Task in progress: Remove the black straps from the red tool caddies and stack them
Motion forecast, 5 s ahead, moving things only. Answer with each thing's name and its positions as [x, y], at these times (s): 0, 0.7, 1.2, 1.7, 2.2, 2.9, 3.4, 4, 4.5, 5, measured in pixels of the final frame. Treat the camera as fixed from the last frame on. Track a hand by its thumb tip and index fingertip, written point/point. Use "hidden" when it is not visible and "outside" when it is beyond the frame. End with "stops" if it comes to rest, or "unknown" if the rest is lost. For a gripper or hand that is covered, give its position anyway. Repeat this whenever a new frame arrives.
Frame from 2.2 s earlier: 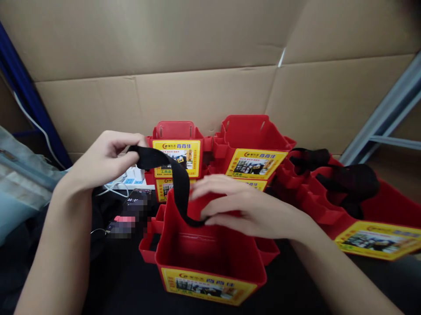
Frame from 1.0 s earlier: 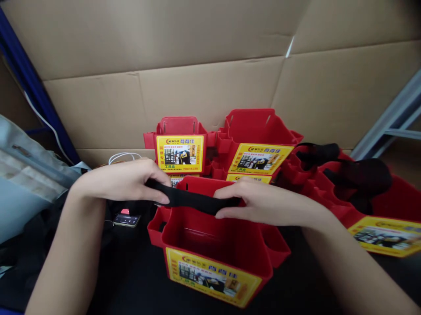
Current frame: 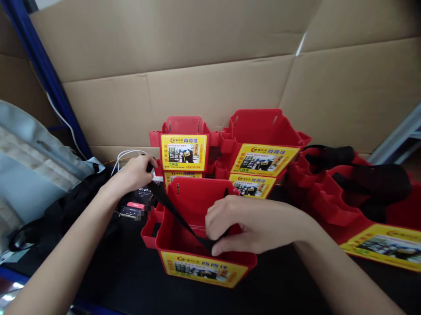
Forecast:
red tool caddy with yellow label: [201, 234] [201, 231] [206, 234] stops
black strap with metal rings: [178, 216] [113, 187] [181, 196] [180, 198] [181, 199] [182, 199] [181, 199] [183, 198] [238, 272] [241, 262]
left hand: [148, 174]/[155, 168] [118, 164]/[130, 147] [161, 212]/[184, 205] [158, 212]/[179, 205] [161, 216]/[180, 208] [162, 215]/[183, 207] [160, 216]/[181, 207] [161, 216]/[183, 207] [169, 210]/[189, 202] [190, 183]/[195, 174]
right hand: [216, 252]/[236, 246] [209, 186]/[196, 178] [228, 188]/[209, 178] [228, 188]/[209, 177] [229, 189]/[209, 177] [229, 190]/[208, 181] [230, 189]/[209, 179] [230, 189]/[208, 180] [217, 177]/[204, 176] [201, 184]/[194, 185]

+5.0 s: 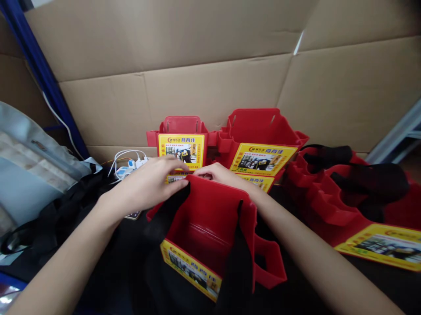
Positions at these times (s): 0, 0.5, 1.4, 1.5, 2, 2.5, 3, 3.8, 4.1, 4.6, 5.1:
red tool caddy with yellow label: [205, 236] [205, 237] [205, 242] [205, 242] [209, 253] [203, 243] stops
black strap with metal rings: [238, 262] [178, 243] [211, 210] [212, 207] [234, 187] [206, 164] [203, 166] [196, 168] [219, 160] [211, 158] [208, 154]
left hand: [187, 182]/[192, 174] [190, 183]/[187, 187] [183, 188]/[181, 193] [182, 187]/[180, 193] [184, 196]/[180, 203] [211, 171]/[212, 154] [186, 175]/[186, 162] [187, 163]/[189, 164] [217, 180]/[217, 170] [185, 152]/[183, 148] [158, 134]/[158, 134]
right hand: [198, 183]/[191, 185] [223, 183]/[213, 171] [236, 175]/[237, 178] [251, 171]/[252, 173] [278, 172]/[282, 172] [223, 170]/[215, 170] [245, 160]/[234, 158] unknown

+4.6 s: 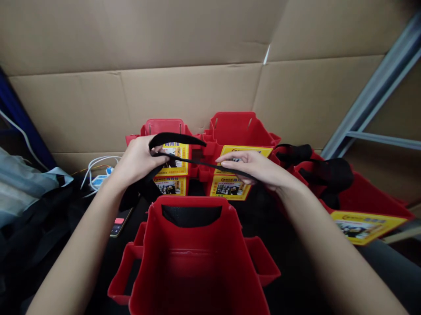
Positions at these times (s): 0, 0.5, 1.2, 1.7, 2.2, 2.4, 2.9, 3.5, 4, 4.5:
black strap with metal rings: [196, 162] [193, 158] [201, 174] [192, 183] [188, 185] [189, 172] [193, 175] [194, 151] [190, 164] [197, 159]
left hand: [168, 157]/[166, 153] [138, 138]/[138, 139] [203, 182]/[203, 166] [154, 185]/[150, 177] [166, 174]/[164, 170] [184, 172]/[184, 170] [191, 177]/[190, 169] [174, 152]/[180, 153] [184, 153]/[182, 158] [192, 161]/[185, 157]
right hand: [221, 161]/[215, 164] [231, 180]/[223, 174] [215, 184]/[211, 189] [235, 178]/[233, 180] [213, 189]/[204, 167] [187, 181]/[184, 177] [196, 181]/[188, 165] [203, 156]/[198, 148] [203, 158]/[205, 158] [207, 147]/[204, 148]

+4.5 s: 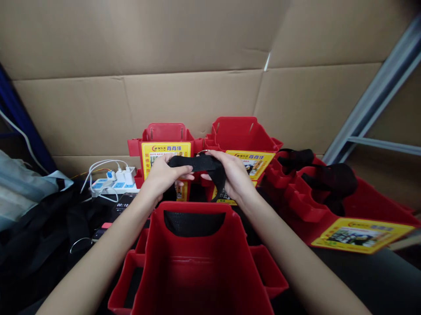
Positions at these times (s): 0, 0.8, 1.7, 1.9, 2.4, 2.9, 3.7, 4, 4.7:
black strap with metal rings: [199, 164] [192, 171] [189, 176] [190, 177] [190, 169] [191, 174] [189, 176] [189, 180] [192, 178]
left hand: [195, 166]/[187, 161] [193, 167]/[188, 167] [193, 169]/[187, 165] [194, 170]/[188, 166] [187, 171]/[196, 160] [189, 172]/[194, 166] [183, 174]/[194, 169] [183, 178]/[188, 179] [188, 181]/[201, 176]
right hand: [210, 151]/[206, 153] [202, 154]/[195, 156] [200, 167]/[198, 162] [200, 168]/[198, 167] [199, 168]/[198, 167] [198, 172]/[197, 168] [195, 173]/[193, 173] [193, 173]/[192, 174] [195, 173]/[193, 171]

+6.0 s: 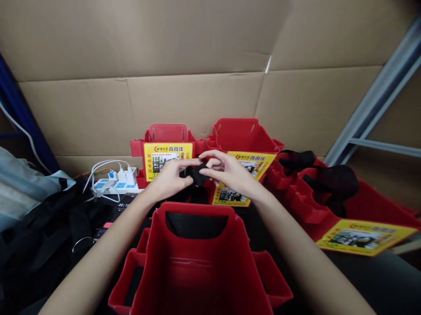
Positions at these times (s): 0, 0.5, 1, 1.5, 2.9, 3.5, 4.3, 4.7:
black strap with metal rings: [197, 175] [194, 177] [196, 177] [195, 174] [196, 184] [200, 179] stops
left hand: [192, 177]/[204, 165] [187, 178]/[206, 169] [193, 181]/[207, 169] [193, 183]/[202, 167] [191, 187]/[208, 175] [201, 185]/[205, 156] [202, 170]/[197, 174] [195, 177]/[190, 177]
right hand: [203, 169]/[201, 158] [198, 171]/[198, 166] [205, 171]/[196, 169] [208, 178]/[201, 172] [205, 180]/[200, 179] [196, 177]/[193, 163] [206, 172]/[203, 167] [211, 171]/[211, 171]

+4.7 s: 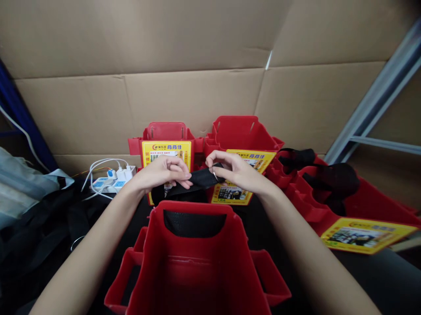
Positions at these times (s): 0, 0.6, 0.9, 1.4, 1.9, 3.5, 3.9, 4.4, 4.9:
black strap with metal rings: [201, 179] [195, 177] [194, 172] [193, 168] [188, 162] [223, 187] [208, 206] [201, 250] [199, 256]
left hand: [193, 176]/[188, 175] [192, 179]/[189, 170] [184, 166]/[182, 162] [173, 162]/[172, 160] [159, 154]/[159, 154] unknown
right hand: [210, 169]/[209, 169] [199, 172]/[197, 167] [204, 170]/[206, 178] [214, 173]/[219, 173] [232, 167]/[219, 165] [230, 201]/[247, 213] [232, 236]/[245, 256] [242, 308]/outside outside

